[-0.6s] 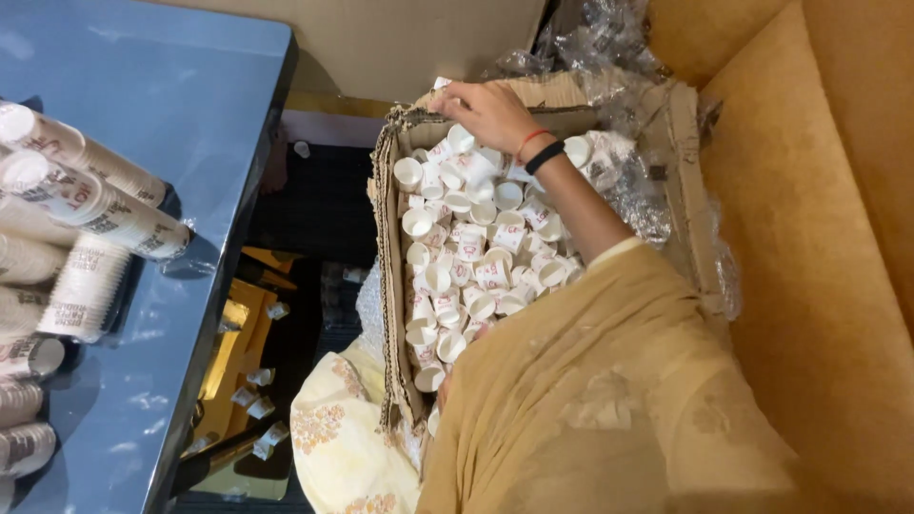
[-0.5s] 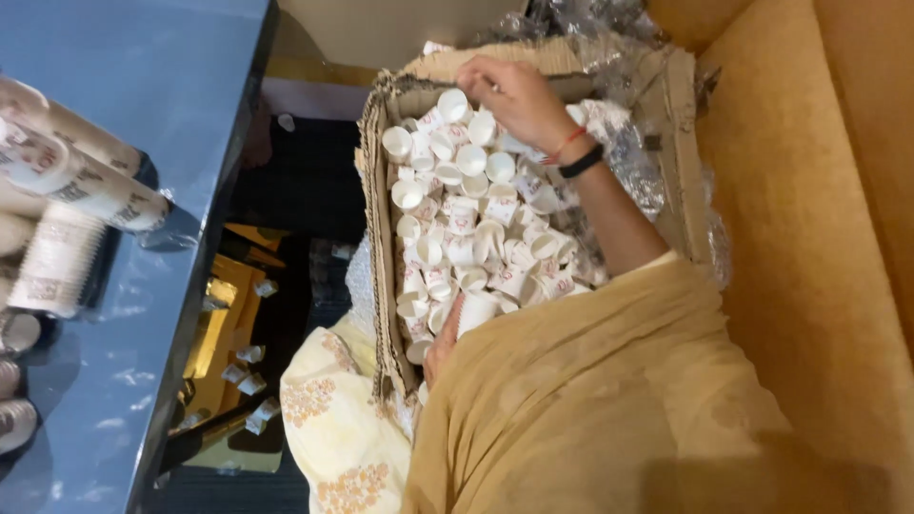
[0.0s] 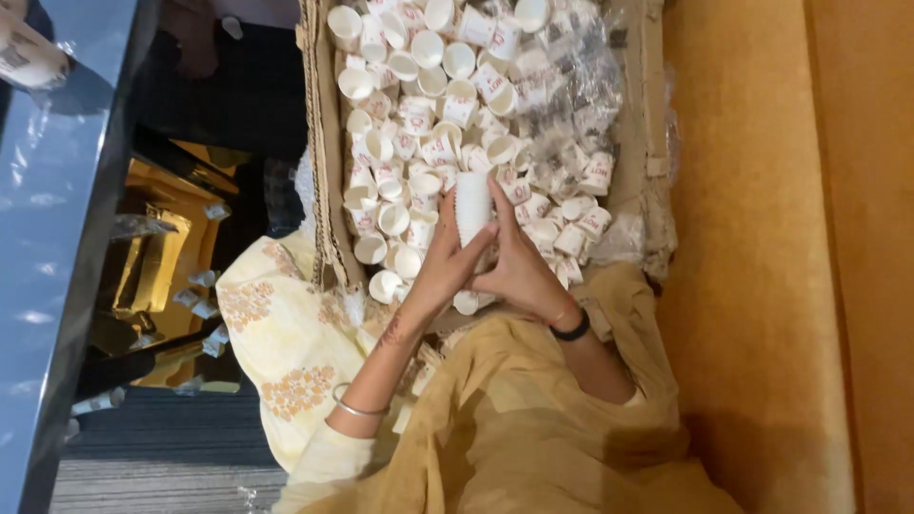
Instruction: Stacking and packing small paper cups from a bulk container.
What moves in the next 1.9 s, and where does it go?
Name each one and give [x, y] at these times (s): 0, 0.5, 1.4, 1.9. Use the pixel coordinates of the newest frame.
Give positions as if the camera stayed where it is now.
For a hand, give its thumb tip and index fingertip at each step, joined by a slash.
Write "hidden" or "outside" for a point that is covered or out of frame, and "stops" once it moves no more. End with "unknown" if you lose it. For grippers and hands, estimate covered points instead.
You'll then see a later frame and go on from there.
stack of white paper cups: [473, 210] [570, 205] [688, 303] [584, 170]
clear plastic sleeve: [550, 126] [550, 126] [444, 148] [478, 196]
left hand: [494, 225]/[468, 180] [506, 114]/[480, 76] [413, 130]/[424, 127] [445, 206]/[453, 175]
right hand: [455, 287]/[492, 179] [520, 235]/[611, 177] [619, 318]/[777, 313] [523, 191]/[679, 152]

